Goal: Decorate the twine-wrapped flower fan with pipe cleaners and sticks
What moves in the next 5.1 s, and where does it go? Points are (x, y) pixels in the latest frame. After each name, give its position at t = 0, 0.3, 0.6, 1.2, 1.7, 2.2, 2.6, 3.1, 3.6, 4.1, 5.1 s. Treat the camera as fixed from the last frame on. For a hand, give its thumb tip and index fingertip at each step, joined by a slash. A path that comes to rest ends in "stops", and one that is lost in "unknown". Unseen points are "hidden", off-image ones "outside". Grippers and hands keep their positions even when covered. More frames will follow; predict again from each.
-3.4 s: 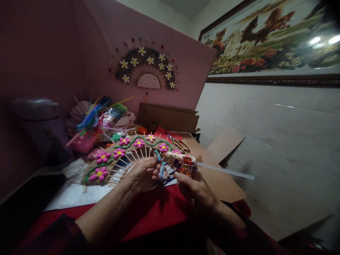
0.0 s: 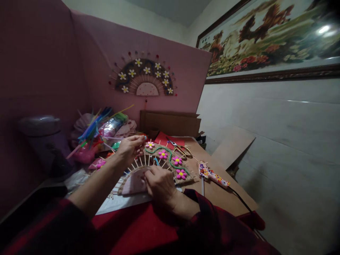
small light blue pipe cleaner coil: (146, 137) (150, 138) (155, 138) (160, 138) (159, 139) hidden hidden hidden hidden hidden (162, 140)
left hand: (149, 138)/(145, 141) (158, 135)/(156, 135) (163, 137)/(161, 136) (161, 140)/(160, 140) (161, 139)/(160, 140) (162, 140)/(161, 140) (161, 140)/(161, 141) (161, 140)/(161, 141) (162, 140)/(162, 141) (162, 141)/(162, 141) (158, 129)/(158, 134)
right hand: (146, 178)/(149, 179) (139, 185)/(144, 183) (141, 184)/(143, 180) (141, 185)/(144, 180) (141, 184)/(144, 180) (142, 184)/(144, 181) (141, 184)/(144, 181) (142, 183)/(143, 181) (142, 180)/(143, 180) (142, 180)/(143, 181) (147, 176)/(147, 172)

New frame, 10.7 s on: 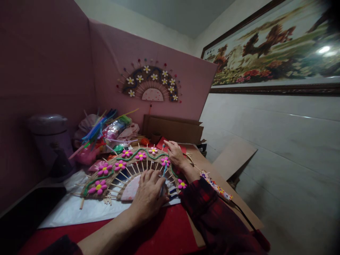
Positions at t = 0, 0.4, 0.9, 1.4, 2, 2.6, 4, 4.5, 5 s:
long light blue pipe cleaner: (164, 178) (164, 178) (164, 178) (164, 178) (164, 178) (159, 178) (157, 185) (164, 173) (165, 174)
left hand: (165, 197)/(167, 182) (165, 197)/(167, 182) (165, 197)/(167, 182) (166, 197)/(167, 182) (166, 197)/(166, 181) (157, 169)/(158, 170) (159, 172)/(158, 181) (167, 182)/(159, 188) (168, 184)/(159, 189)
right hand: (169, 149)/(164, 140) (169, 149)/(163, 140) (169, 149)/(163, 141) (168, 149)/(163, 141) (163, 157)/(168, 162) (164, 157)/(167, 161) (159, 164)/(158, 168) (165, 157)/(163, 166) (168, 156)/(166, 165)

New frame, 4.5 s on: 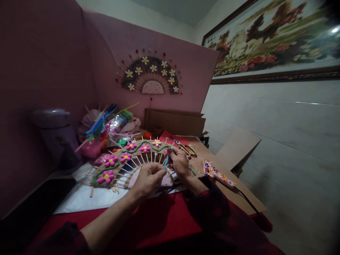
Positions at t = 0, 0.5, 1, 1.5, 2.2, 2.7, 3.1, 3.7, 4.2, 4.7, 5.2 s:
long light blue pipe cleaner: (167, 161) (168, 161) (165, 157) (163, 159) (165, 162) (170, 159) (165, 157) (169, 159) (167, 148) (170, 152) (171, 151)
left hand: (170, 169)/(163, 175) (171, 171)/(163, 177) (163, 162)/(165, 172) (165, 165)/(165, 175) (169, 168)/(167, 178) (169, 169)/(167, 179) (165, 166)/(165, 176) (170, 168)/(166, 177) (165, 162)/(163, 172) stops
right hand: (167, 147)/(166, 156) (170, 145)/(169, 155) (168, 149)/(163, 156) (162, 154)/(166, 159) (166, 151)/(166, 154) (174, 143)/(177, 153) (170, 146)/(170, 147) (172, 148)/(179, 152) (161, 154)/(162, 160) (168, 147)/(169, 154) (170, 146)/(171, 152)

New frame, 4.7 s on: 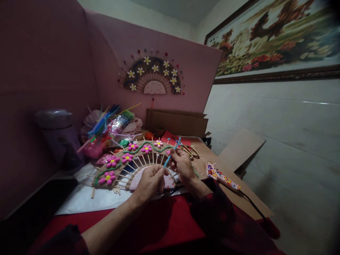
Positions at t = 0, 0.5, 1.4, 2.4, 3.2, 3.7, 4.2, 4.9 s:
long light blue pipe cleaner: (172, 154) (173, 152) (169, 148) (173, 148) (175, 149) (178, 163) (183, 150) (182, 166)
left hand: (169, 166)/(168, 174) (167, 166)/(168, 171) (167, 167)/(167, 172) (166, 164)/(167, 169) (163, 165)/(161, 172) (159, 162)/(160, 166) (163, 165)/(162, 171) (157, 162)/(158, 168)
right hand: (170, 149)/(171, 155) (172, 147)/(173, 154) (164, 153)/(166, 159) (167, 150)/(170, 158) (161, 158)/(164, 159) (160, 162)/(162, 163) (162, 158)/(166, 159) (159, 162)/(164, 164)

